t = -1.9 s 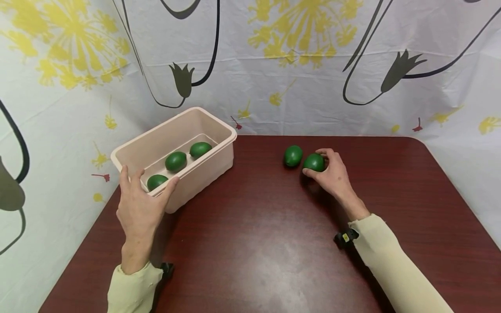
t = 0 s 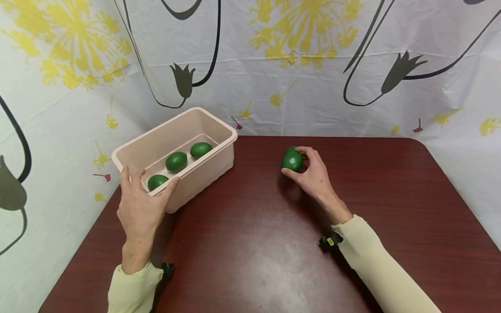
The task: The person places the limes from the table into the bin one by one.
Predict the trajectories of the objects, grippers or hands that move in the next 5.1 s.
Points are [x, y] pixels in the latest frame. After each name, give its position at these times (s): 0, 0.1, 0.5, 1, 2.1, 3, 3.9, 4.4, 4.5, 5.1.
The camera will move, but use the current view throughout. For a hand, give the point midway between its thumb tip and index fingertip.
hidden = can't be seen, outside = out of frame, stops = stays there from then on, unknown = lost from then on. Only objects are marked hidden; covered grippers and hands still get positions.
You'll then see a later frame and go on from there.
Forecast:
green lime: [293, 162] [292, 162] [287, 160] [282, 160] [272, 160] [262, 160] [253, 162] [249, 160] [248, 159] [244, 157]
right hand: [294, 160] [293, 161] [288, 160] [283, 159] [274, 159] [264, 160] [255, 161] [251, 159] [250, 159] [246, 157]

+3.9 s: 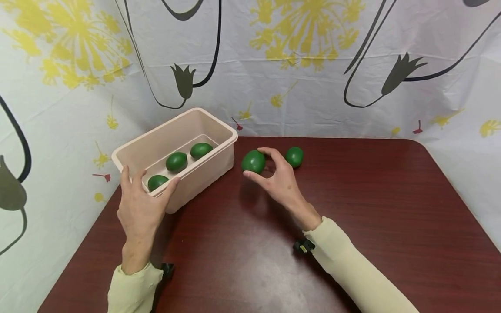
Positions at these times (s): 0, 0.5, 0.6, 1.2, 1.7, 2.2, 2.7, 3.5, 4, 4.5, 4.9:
green lime: [254, 163] [249, 161] [248, 160] [245, 158] [238, 158] [234, 158] [231, 155] [225, 154] [222, 150] [219, 149] [217, 149]
right hand: [256, 162] [251, 160] [250, 160] [247, 158] [240, 157] [235, 158] [232, 156] [227, 154] [225, 150] [221, 149] [219, 149]

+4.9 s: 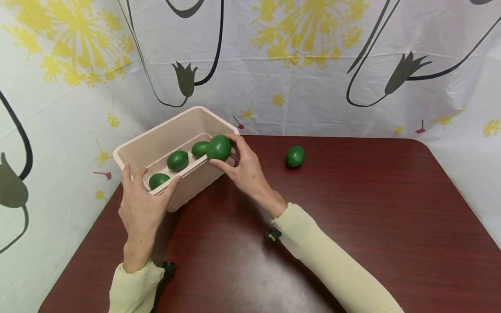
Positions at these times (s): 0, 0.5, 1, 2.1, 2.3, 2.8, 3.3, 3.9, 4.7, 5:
green lime: [219, 149] [216, 147] [212, 145] [198, 162] stops
right hand: [221, 148] [218, 147] [214, 144] [216, 149] [223, 149] [240, 149] [255, 151] [269, 153] [280, 154] [285, 154]

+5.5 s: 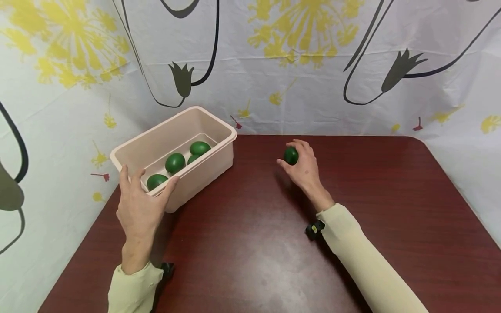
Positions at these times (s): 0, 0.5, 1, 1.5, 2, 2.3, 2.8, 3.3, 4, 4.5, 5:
green lime: [293, 156] [293, 156] [293, 156] [293, 157] [294, 157] [294, 158] [294, 158] [291, 156] [285, 152] [280, 150] [272, 149]
right hand: [287, 153] [289, 154] [293, 155] [295, 156] [295, 157] [295, 157] [295, 157] [292, 155] [286, 152] [281, 150] [273, 148]

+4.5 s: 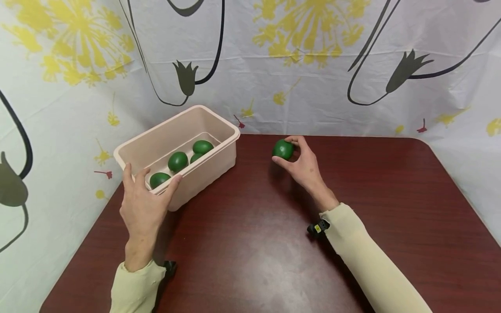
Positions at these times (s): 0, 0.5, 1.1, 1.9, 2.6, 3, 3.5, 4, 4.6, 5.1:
green lime: [283, 150] [276, 148] [272, 148] [262, 148] [253, 150] [248, 151] [245, 152] [241, 154] [239, 152] [234, 152]
right hand: [284, 150] [277, 147] [272, 148] [262, 149] [253, 150] [249, 152] [246, 152] [242, 154] [240, 152] [235, 153]

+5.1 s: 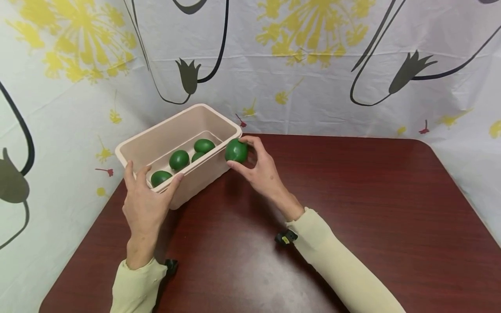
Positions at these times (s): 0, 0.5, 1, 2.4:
green lime: [236, 151] [232, 151] [229, 149] [221, 143]
right hand: [238, 151] [233, 151] [230, 149] [221, 142]

